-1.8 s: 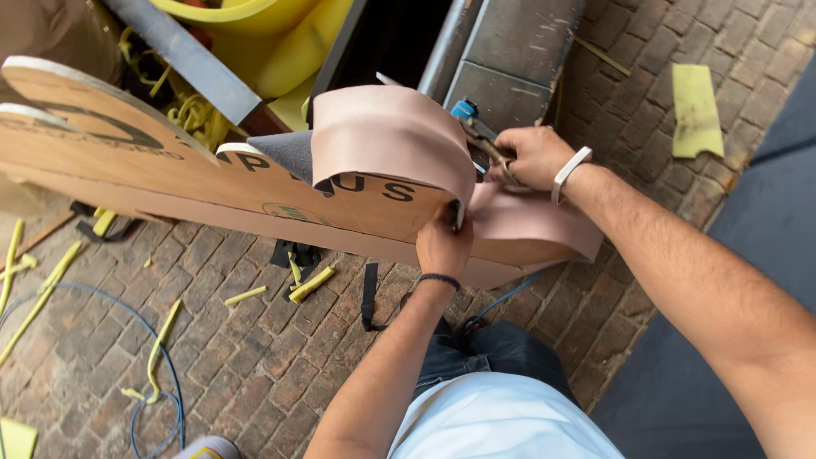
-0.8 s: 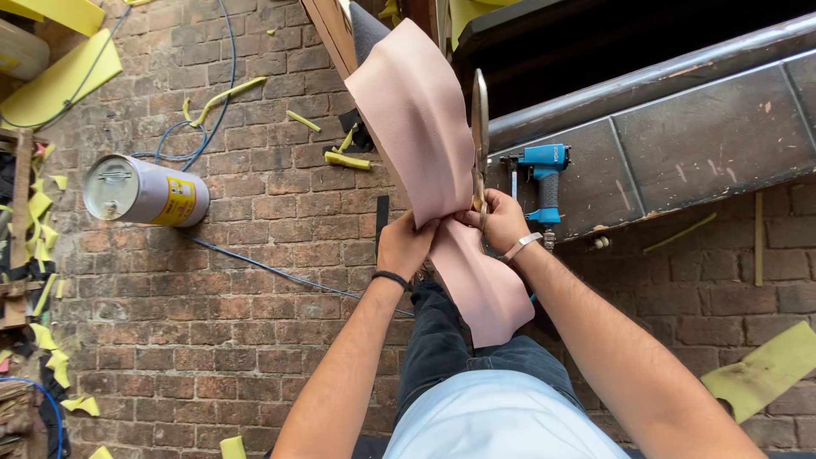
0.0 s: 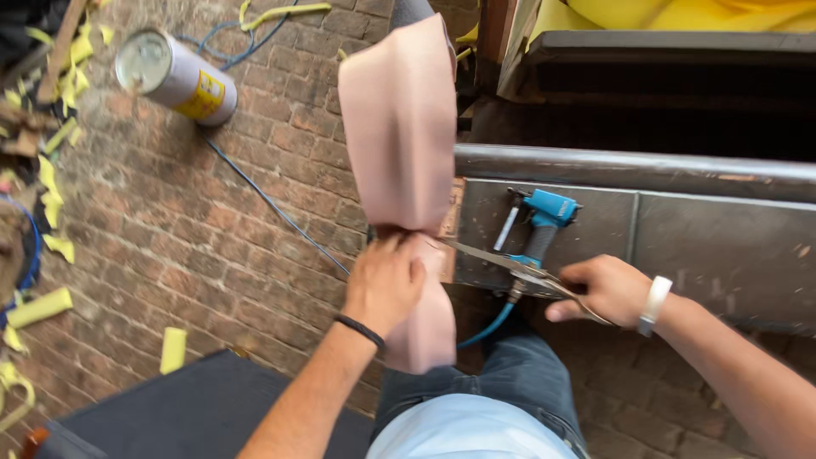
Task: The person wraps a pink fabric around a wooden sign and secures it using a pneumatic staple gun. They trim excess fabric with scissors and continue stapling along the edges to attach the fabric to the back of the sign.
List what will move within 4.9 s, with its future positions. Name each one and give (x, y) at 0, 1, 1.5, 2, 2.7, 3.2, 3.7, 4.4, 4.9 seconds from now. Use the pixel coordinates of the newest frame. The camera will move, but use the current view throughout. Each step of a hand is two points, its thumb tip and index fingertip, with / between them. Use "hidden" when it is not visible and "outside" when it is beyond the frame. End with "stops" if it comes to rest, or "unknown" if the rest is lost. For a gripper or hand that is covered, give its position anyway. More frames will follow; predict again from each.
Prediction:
large metal scissors: (525, 270) (472, 225) (483, 190) (506, 192) (343, 447) (248, 383) (247, 302) (230, 325) (277, 379)
pink fabric strip: (408, 179) (378, 183) (380, 164) (395, 142) (450, 174) (482, 171) (490, 195) (476, 214) (476, 214)
scalloped plywood sign: (411, 13) (417, 60) (424, 36) (399, 27) (359, 14) outside outside (363, 22) (378, 12)
left hand: (417, 263)/(418, 241) (393, 262)/(388, 235) (397, 246)/(393, 221) (375, 207)/(351, 189) (400, 243)/(394, 235) (407, 254)/(403, 242) (401, 265)/(397, 256) (396, 275)/(389, 266) (406, 259)/(401, 255)
right hand: (546, 317)/(566, 295) (524, 273)/(557, 256) (526, 257)/(547, 241) (534, 275)/(553, 285) (368, 458)/outside (283, 364)/(274, 377) (281, 288)/(265, 304) (278, 288)/(262, 302) (260, 380)/(254, 400)

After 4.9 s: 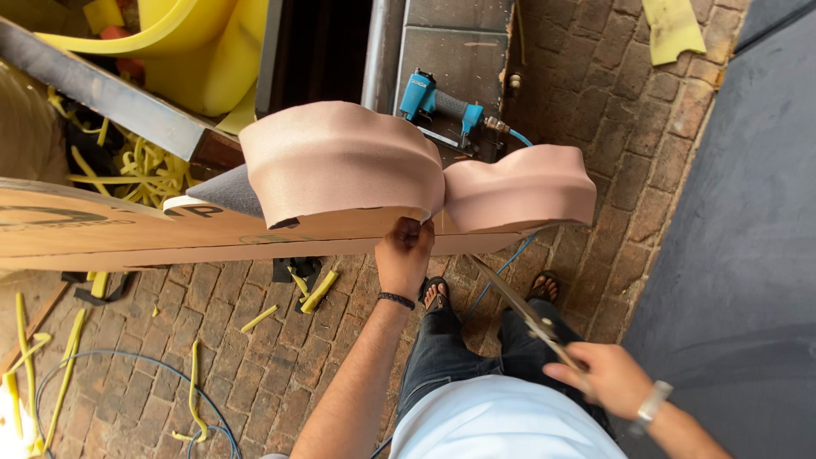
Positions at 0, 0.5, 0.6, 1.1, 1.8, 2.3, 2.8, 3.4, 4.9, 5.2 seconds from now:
large metal scissors: (535, 325) (642, 146) (615, 96) (439, 44) (411, 50) stops
pink fabric strip: (389, 163) (351, 174) (341, 178) (338, 171) (296, 186) (277, 179) (269, 171) (307, 190) (349, 199) (338, 201)
scalloped plywood sign: (217, 236) (116, 196) (125, 218) (142, 231) (108, 199) (99, 213) (87, 213) (149, 231) (221, 238) (205, 236)
left hand: (428, 225)/(426, 231) (413, 205)/(389, 203) (403, 202)/(386, 207) (400, 198)/(393, 210) (288, 201)/(290, 216) (288, 177)/(288, 189) (302, 179)/(295, 187) (370, 218)/(358, 227) (402, 226)/(396, 226) (393, 236)/(372, 249)
right hand: (550, 372)/(571, 380) (665, 180)/(701, 186) (636, 133)/(667, 135) (453, 75)/(476, 82) (385, 81)/(378, 70) (292, 150)/(288, 152) (310, 147)/(292, 149) (377, 191)/(369, 194) (403, 206)/(399, 210) (397, 206)/(393, 208)

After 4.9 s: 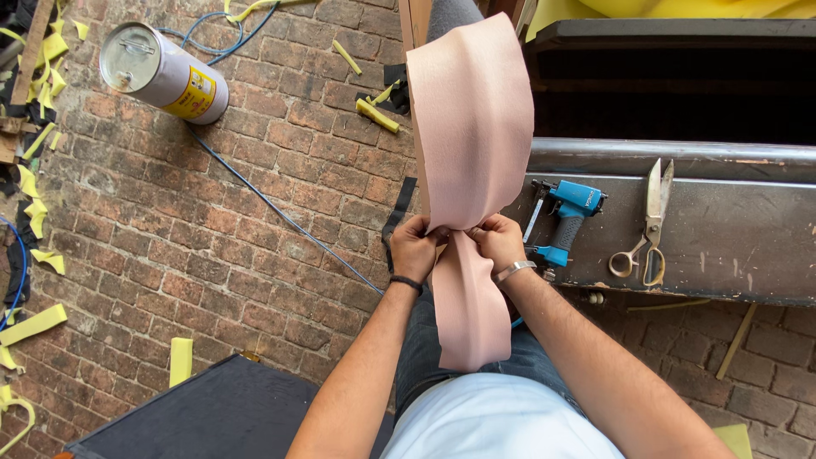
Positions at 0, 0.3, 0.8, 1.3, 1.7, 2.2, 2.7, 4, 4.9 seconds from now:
blue pneumatic staple gun: (567, 217) (567, 217) (567, 217) (567, 217) (569, 209) (529, 246) (527, 236) (511, 242) (547, 227)
pink fabric strip: (472, 166) (466, 155) (442, 153) (413, 149) (397, 156) (388, 155) (375, 157) (402, 167) (387, 152)
scalloped plywood sign: (418, 26) (415, 9) outside (466, 93) (463, 101) (460, 105) (450, 112) (472, 113) (469, 108)
left hand: (444, 226)/(444, 219) (428, 221)/(413, 199) (463, 220)/(446, 218) (463, 214)/(441, 208) (459, 218)/(436, 207) (466, 219)/(440, 216) (456, 228)/(430, 223) (459, 252)/(459, 226) (470, 236)/(464, 233)
right hand: (466, 224)/(463, 221) (465, 220)/(462, 215) (455, 212)/(451, 206) (497, 213)/(496, 201) (553, 216)/(581, 209) (512, 256)/(512, 255) (514, 247)/(502, 246) (501, 251)/(495, 250) (530, 232)/(535, 240)

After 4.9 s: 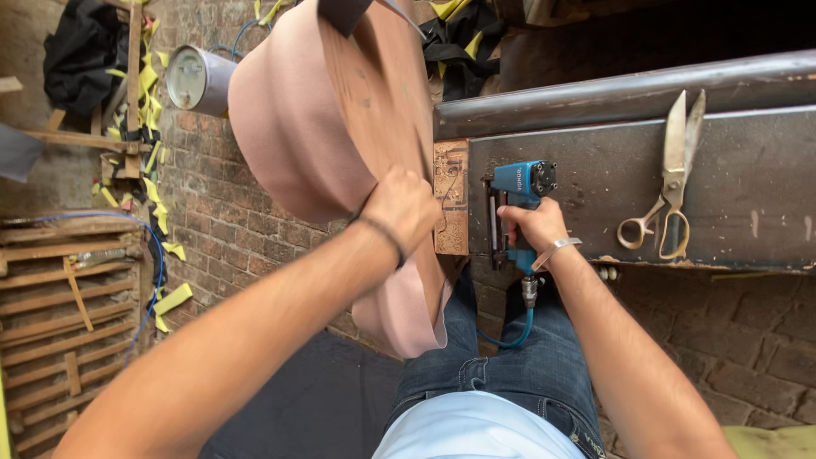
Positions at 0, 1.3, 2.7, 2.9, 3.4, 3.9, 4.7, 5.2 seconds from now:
blue pneumatic staple gun: (520, 201) (462, 229) outside outside (364, 323) (359, 283) (346, 313) (331, 330)
pink fabric strip: (300, 153) (287, 131) (478, 148) (483, 152) (493, 173) (481, 203) (489, 200) (491, 195)
scalloped plywood sign: (383, 89) (383, 64) outside outside (313, 20) (311, 35) (322, 32) (317, 41)
left hand: (406, 226)/(403, 222) (401, 171)/(403, 159) (426, 232)/(429, 221) (423, 239)/(426, 227) (422, 251)/(422, 240) (414, 254)/(419, 247) (390, 249)/(403, 254) (436, 295)/(434, 301)
right hand: (501, 209)/(509, 218) (449, 239)/(440, 239) (475, 432)/(476, 442) (413, 432)/(419, 444) (344, 305)/(354, 315) (360, 254)/(367, 264) (339, 285)/(352, 298) (333, 332)/(357, 342)

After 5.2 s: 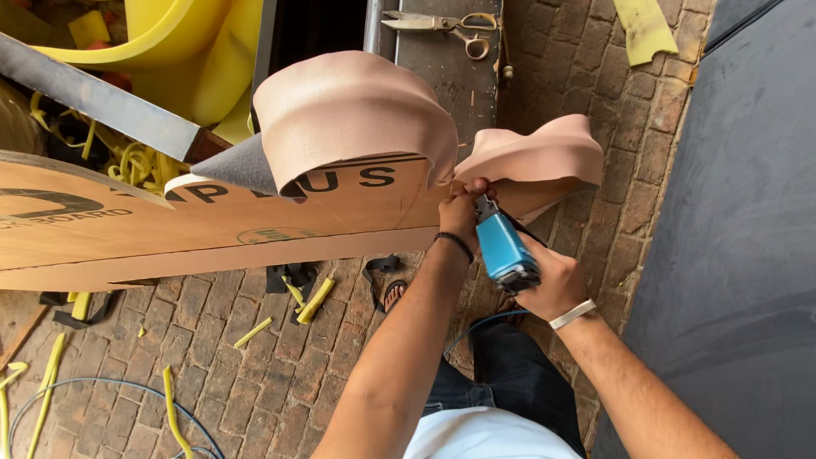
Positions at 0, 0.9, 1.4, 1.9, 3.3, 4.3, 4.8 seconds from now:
blue pneumatic staple gun: (504, 249) (478, 236) (536, 280) (549, 288) (535, 243) (509, 231) (491, 236)
pink fabric strip: (389, 115) (393, 127) (370, 131) (335, 134) (352, 130) (348, 128) (348, 125)
scalloped plywood sign: (236, 223) (229, 233) (229, 233) (212, 242) (208, 238) stops
left hand: (475, 180)/(479, 182) (420, 269)/(431, 266) (556, 151)/(543, 128) (557, 134)/(541, 155) (525, 170)/(537, 153) (520, 169)/(537, 157) (493, 156)/(536, 152)
right hand: (512, 270)/(516, 227) (484, 264)/(500, 226) (515, 299)/(525, 299) (528, 310)/(537, 319) (515, 255)/(522, 258) (501, 251)/(527, 227) (490, 256)/(505, 235)

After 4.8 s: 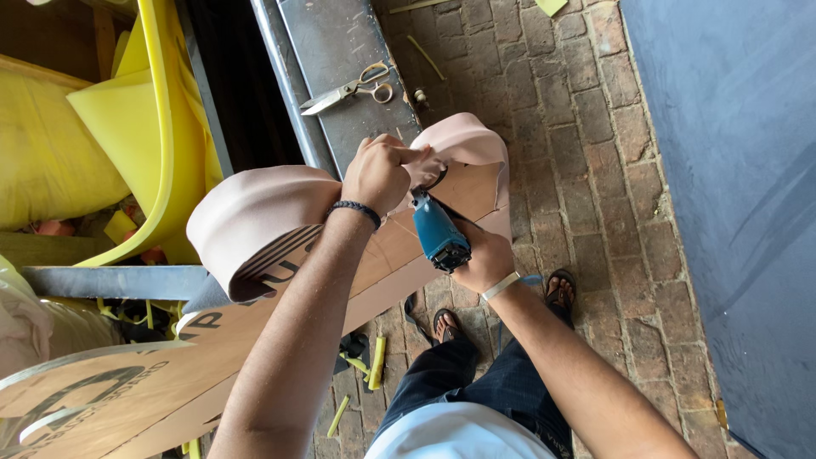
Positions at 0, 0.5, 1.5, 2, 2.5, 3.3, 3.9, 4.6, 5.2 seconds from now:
blue pneumatic staple gun: (439, 232) (465, 219) (518, 221) (515, 217) (508, 204) (503, 204) (507, 214) (530, 240) (495, 222)
pink fabric strip: (281, 204) (275, 205) (258, 222) (269, 213) (271, 211) (274, 210) (273, 209) (271, 206) (274, 202)
scalloped plywood sign: (223, 344) (217, 345) (387, 270) (231, 344) (241, 330) (241, 328) (230, 338) (236, 329) (237, 324)
left hand: (393, 169)/(427, 147) (405, 163)/(426, 151) (482, 180)/(503, 156) (481, 150)/(477, 129) (473, 168)/(471, 141) (458, 160)/(465, 126) (443, 176)/(465, 126) (450, 161)/(455, 133) (432, 139)/(449, 148)
right hand: (447, 250)/(449, 225) (462, 240)/(470, 234) (499, 234)/(490, 219) (498, 236)/(501, 215) (487, 225)/(489, 203) (484, 230)/(484, 209) (491, 238)/(491, 212) (523, 255)/(502, 232) (464, 237)/(472, 214)

